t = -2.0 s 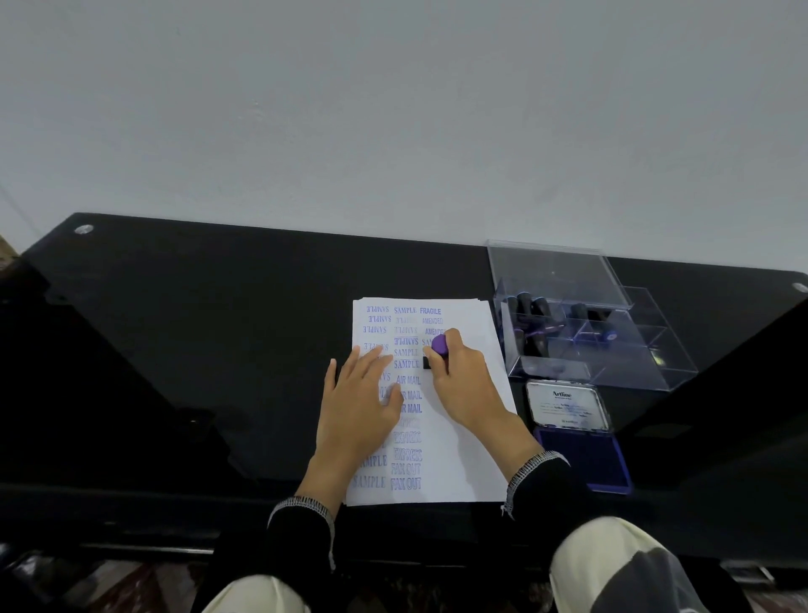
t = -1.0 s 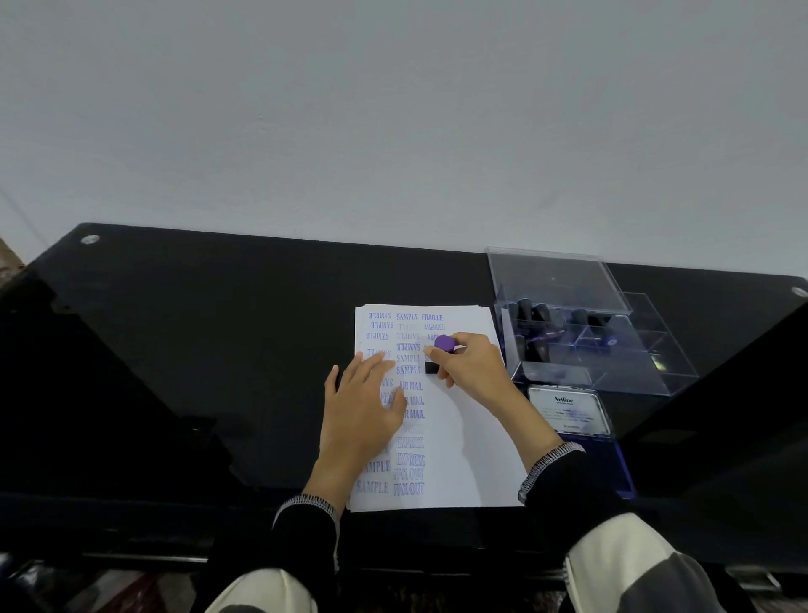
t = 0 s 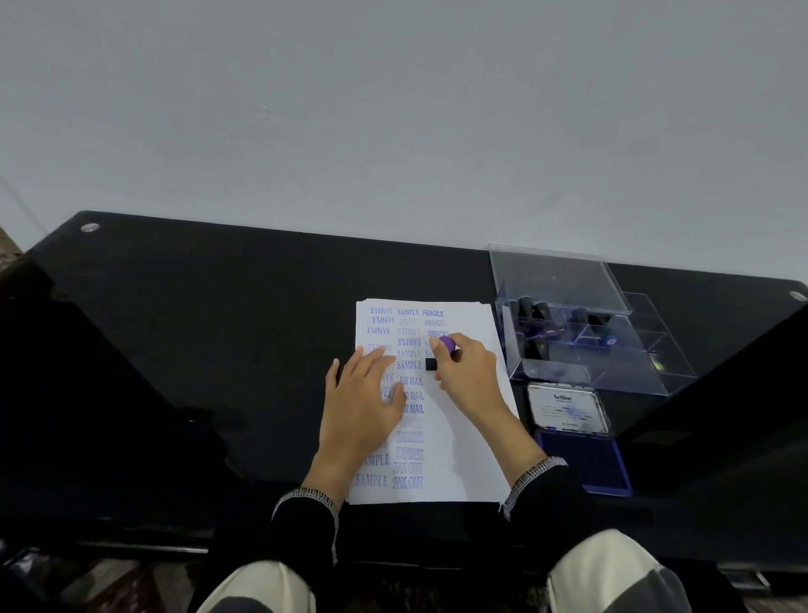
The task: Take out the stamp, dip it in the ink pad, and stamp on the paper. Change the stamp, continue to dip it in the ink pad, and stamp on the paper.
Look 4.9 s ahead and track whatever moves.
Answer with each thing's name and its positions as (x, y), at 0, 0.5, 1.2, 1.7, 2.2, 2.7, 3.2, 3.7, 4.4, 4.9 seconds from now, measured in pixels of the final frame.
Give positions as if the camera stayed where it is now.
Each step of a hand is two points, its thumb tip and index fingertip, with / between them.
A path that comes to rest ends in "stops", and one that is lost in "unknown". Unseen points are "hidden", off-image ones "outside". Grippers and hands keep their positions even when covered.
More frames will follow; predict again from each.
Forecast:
black stamp with purple knob: (442, 353) (440, 347) (443, 350) (441, 344) (451, 349) (501, 341) (536, 338) (619, 338) (573, 351) (573, 351)
left hand: (401, 380)/(390, 350) (401, 380)/(390, 350) (401, 381)/(390, 350) (400, 381)/(391, 351) (400, 381)/(391, 351) (399, 381)/(391, 351) (401, 379)/(410, 364) (473, 399)/(465, 380) stops
right hand: (434, 336)/(437, 356) (433, 327)/(438, 350) (434, 332)/(439, 356) (432, 321)/(442, 347) (447, 333)/(446, 354) (512, 339)/(494, 334) (543, 346)/(539, 338) (627, 323)/(611, 334) (556, 326)/(586, 340) (560, 341)/(579, 343)

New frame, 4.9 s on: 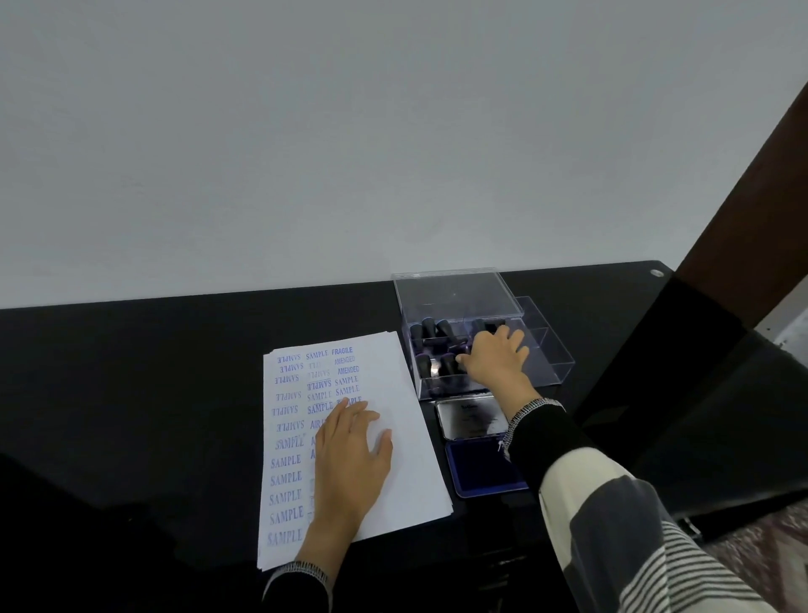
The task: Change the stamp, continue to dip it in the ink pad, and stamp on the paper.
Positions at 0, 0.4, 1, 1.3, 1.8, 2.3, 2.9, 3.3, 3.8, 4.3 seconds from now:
black stamp with purple knob: (448, 364) (448, 364) (438, 368) (439, 364) (494, 379) (489, 421) (487, 431) (482, 435) (477, 439) (473, 438)
left hand: (384, 425)/(376, 409) (384, 426)/(376, 410) (385, 426)/(376, 410) (389, 427)/(381, 417) (475, 475)/(457, 421) (475, 497)/(454, 428) (468, 490)/(454, 431) stops
right hand: (458, 353)/(476, 352) (468, 362)/(478, 356) (450, 354)/(452, 338) (442, 346)/(459, 331) (497, 371)/(503, 363) (502, 407)/(494, 401) (478, 421)/(477, 425) (468, 424)/(472, 423) (463, 428)/(478, 441) (464, 427)/(476, 436)

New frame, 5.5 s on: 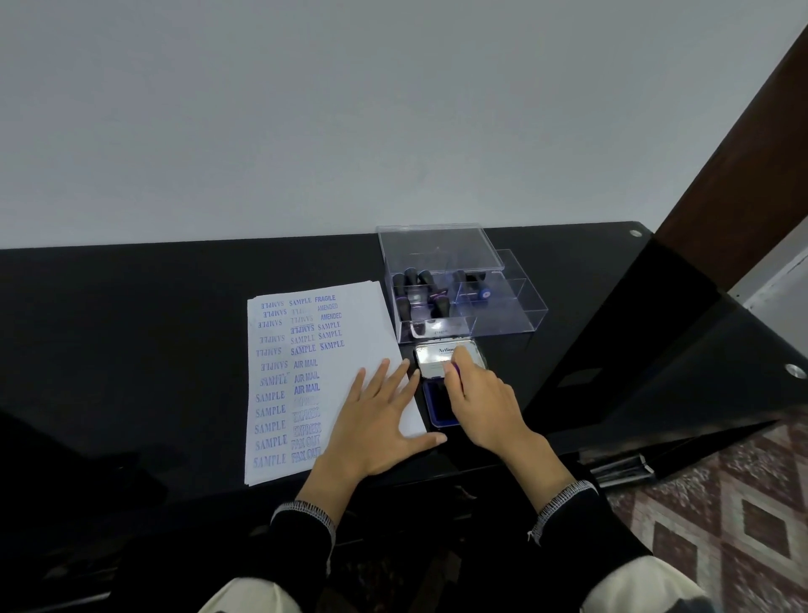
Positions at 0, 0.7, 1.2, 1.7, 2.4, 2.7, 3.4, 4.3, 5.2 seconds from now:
black stamp with purple knob: (454, 377) (451, 378) (453, 379) (451, 374) (443, 350) (369, 338) (336, 336) (331, 340) (330, 341)
left hand: (443, 433)/(418, 364) (443, 432)/(419, 364) (443, 432)/(418, 364) (443, 432)/(417, 364) (360, 365)/(369, 343) (275, 373)/(286, 348) (280, 377)/(270, 346) stops
right hand: (446, 364)/(453, 379) (448, 361)/(453, 374) (448, 364)/(454, 377) (448, 361)/(453, 373) (457, 328)/(449, 349) (378, 325)/(373, 333) (324, 326)/(335, 331) (319, 333)/(332, 332) (316, 336)/(327, 331)

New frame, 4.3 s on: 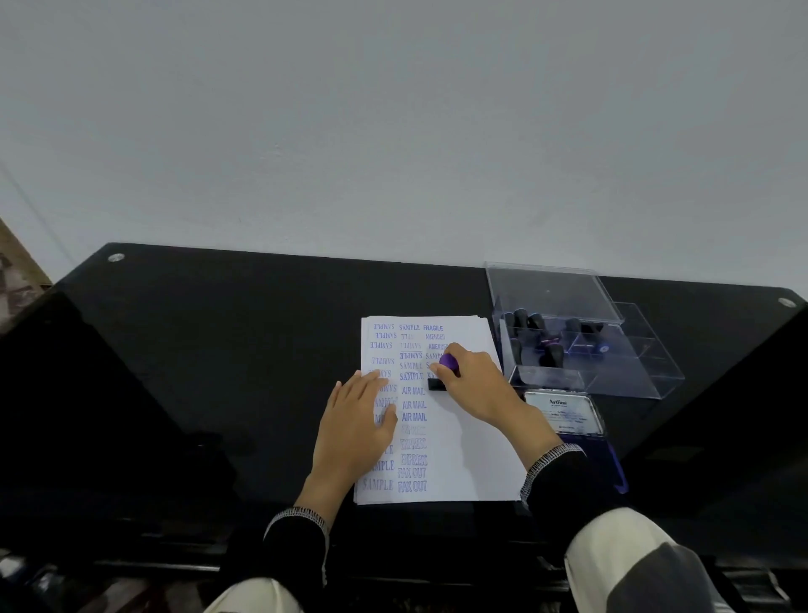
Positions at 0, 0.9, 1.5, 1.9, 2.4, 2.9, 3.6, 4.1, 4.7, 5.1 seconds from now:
black stamp with purple knob: (443, 372) (442, 372) (441, 372) (442, 374) (442, 373) (443, 376) (492, 366) (537, 370) (594, 429) (576, 433)
left hand: (393, 400)/(384, 368) (393, 401)/(384, 370) (393, 400)/(382, 368) (393, 401)/(384, 369) (394, 400)/(384, 369) (393, 400)/(384, 369) (394, 401)/(384, 370) (395, 406)/(407, 400) (488, 437)/(493, 419) (489, 436)/(492, 416)
right hand: (433, 363)/(444, 364) (430, 365)/(439, 362) (431, 365)/(440, 367) (431, 367)/(440, 371) (431, 365)/(440, 369) (431, 371)/(440, 372) (504, 356)/(496, 363) (542, 357)/(536, 357) (585, 421)/(585, 431) (568, 426)/(572, 433)

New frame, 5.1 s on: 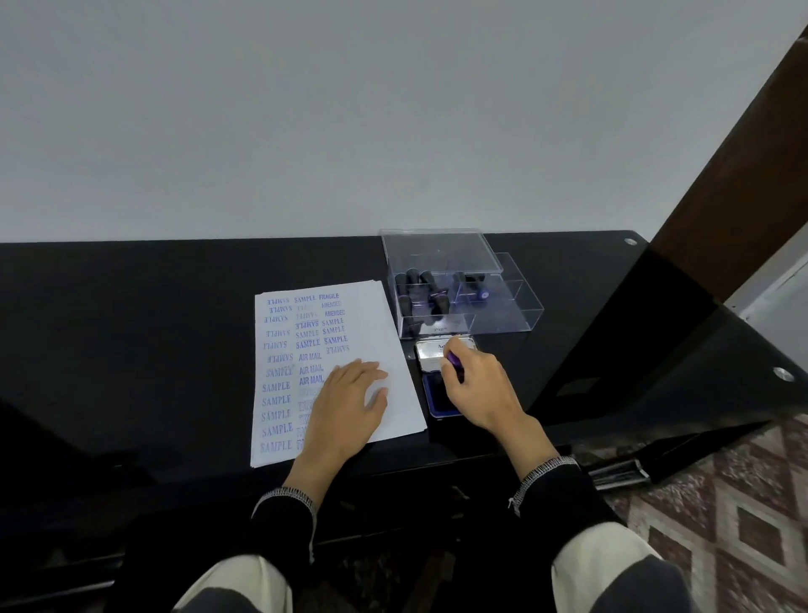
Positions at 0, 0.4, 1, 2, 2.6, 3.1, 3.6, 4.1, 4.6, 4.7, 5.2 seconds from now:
black stamp with purple knob: (452, 367) (447, 367) (447, 367) (446, 363) (445, 360) (447, 363) (451, 366) (384, 335) (349, 338) (348, 341) (341, 344)
left hand: (380, 383)/(384, 366) (381, 383)/(384, 366) (381, 383)/(383, 366) (381, 383)/(384, 366) (381, 383)/(383, 366) (382, 383)/(384, 366) (381, 384)/(385, 366) (329, 384)/(303, 338) (319, 407)/(289, 345) stops
right hand: (446, 361)/(449, 367) (442, 361)/(448, 367) (441, 363)/(448, 369) (439, 355)/(444, 361) (439, 355)/(444, 359) (440, 357)/(444, 361) (445, 360)/(449, 364) (387, 327)/(385, 329) (342, 334)/(348, 338) (341, 336)/(347, 342) (332, 339)/(341, 344)

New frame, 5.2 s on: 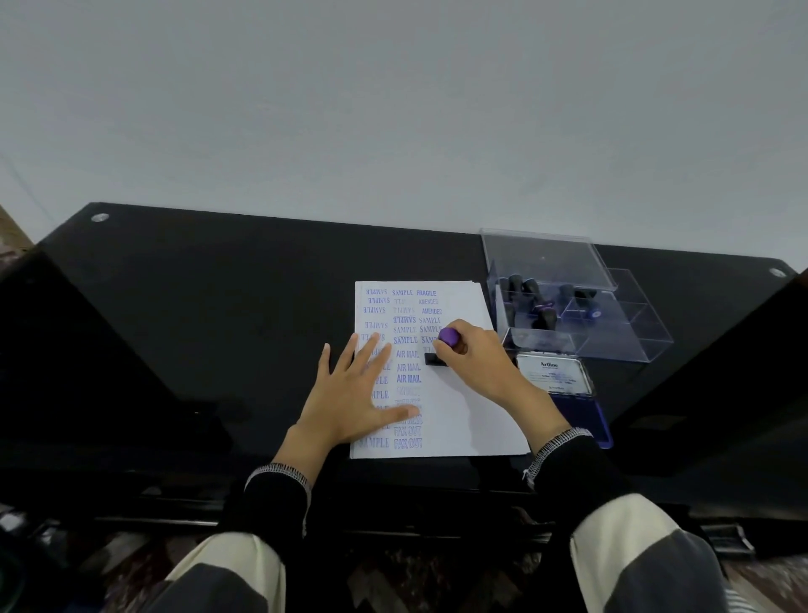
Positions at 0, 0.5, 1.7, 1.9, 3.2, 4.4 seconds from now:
left hand: (416, 407)/(388, 338) (430, 404)/(421, 351) (431, 402)/(422, 348) (429, 392)/(404, 326) (382, 354)/(361, 329) (386, 362)/(357, 328)

